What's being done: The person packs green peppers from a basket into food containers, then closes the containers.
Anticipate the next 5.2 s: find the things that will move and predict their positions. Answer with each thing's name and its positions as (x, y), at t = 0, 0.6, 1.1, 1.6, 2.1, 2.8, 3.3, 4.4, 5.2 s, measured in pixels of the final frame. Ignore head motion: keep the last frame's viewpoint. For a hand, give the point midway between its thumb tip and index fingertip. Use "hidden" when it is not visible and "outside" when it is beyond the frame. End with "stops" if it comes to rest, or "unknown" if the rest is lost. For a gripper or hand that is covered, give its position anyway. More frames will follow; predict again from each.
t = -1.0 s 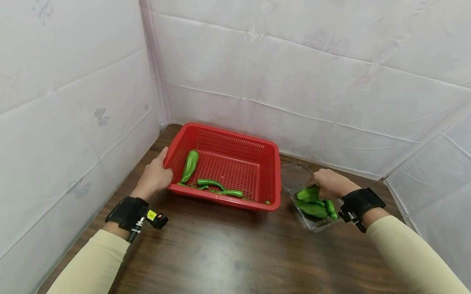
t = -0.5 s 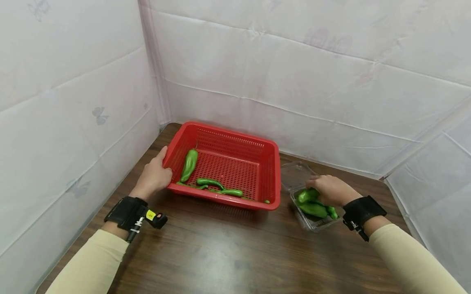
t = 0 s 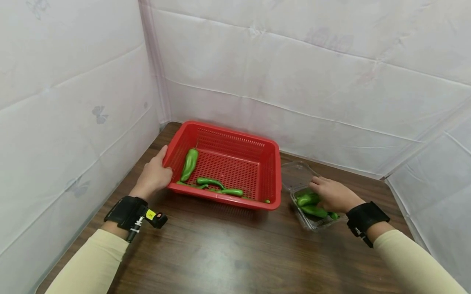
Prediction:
clear plastic clamshell container: (309, 199) (309, 199) (309, 199) (309, 195) (309, 195) (311, 192) (314, 191) (308, 190) (304, 191)
large green pepper: (308, 199) (308, 201) (308, 199) (309, 195) (308, 195) (307, 194) (306, 193) (305, 193) (299, 192)
right hand: (308, 199) (308, 200) (303, 200) (306, 198) (300, 196) (296, 193) (298, 194) (307, 198) (301, 197)

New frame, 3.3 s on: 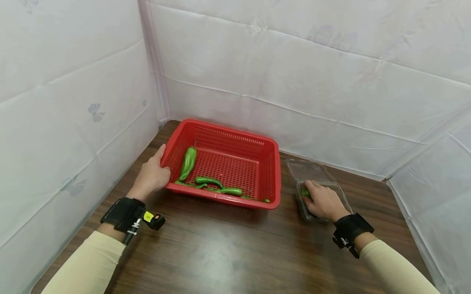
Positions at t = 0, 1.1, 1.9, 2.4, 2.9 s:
clear plastic clamshell container: (315, 191) (309, 191) (306, 192) (301, 176) (301, 176)
right hand: (298, 193) (306, 197) (300, 197) (268, 164) (215, 172)

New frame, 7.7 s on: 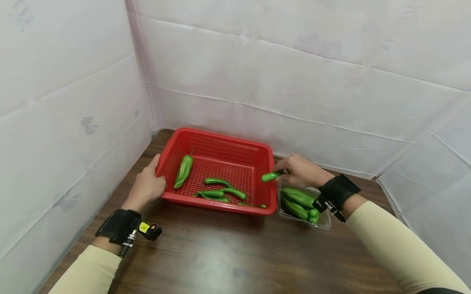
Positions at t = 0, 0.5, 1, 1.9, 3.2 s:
short green pepper: (272, 176) (292, 182) (290, 192) (289, 192) hidden
right hand: (268, 180) (289, 186) (295, 204) (288, 212) (269, 184)

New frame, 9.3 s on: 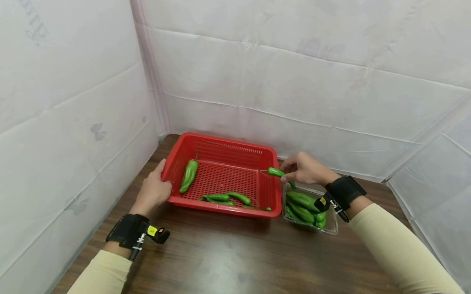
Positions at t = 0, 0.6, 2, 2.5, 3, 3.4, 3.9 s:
thin curved green pepper: (282, 175) (300, 179) (302, 210) (300, 209) (302, 210) hidden hidden
right hand: (275, 179) (293, 183) (293, 217) (293, 211) (298, 199) (274, 191) (242, 196)

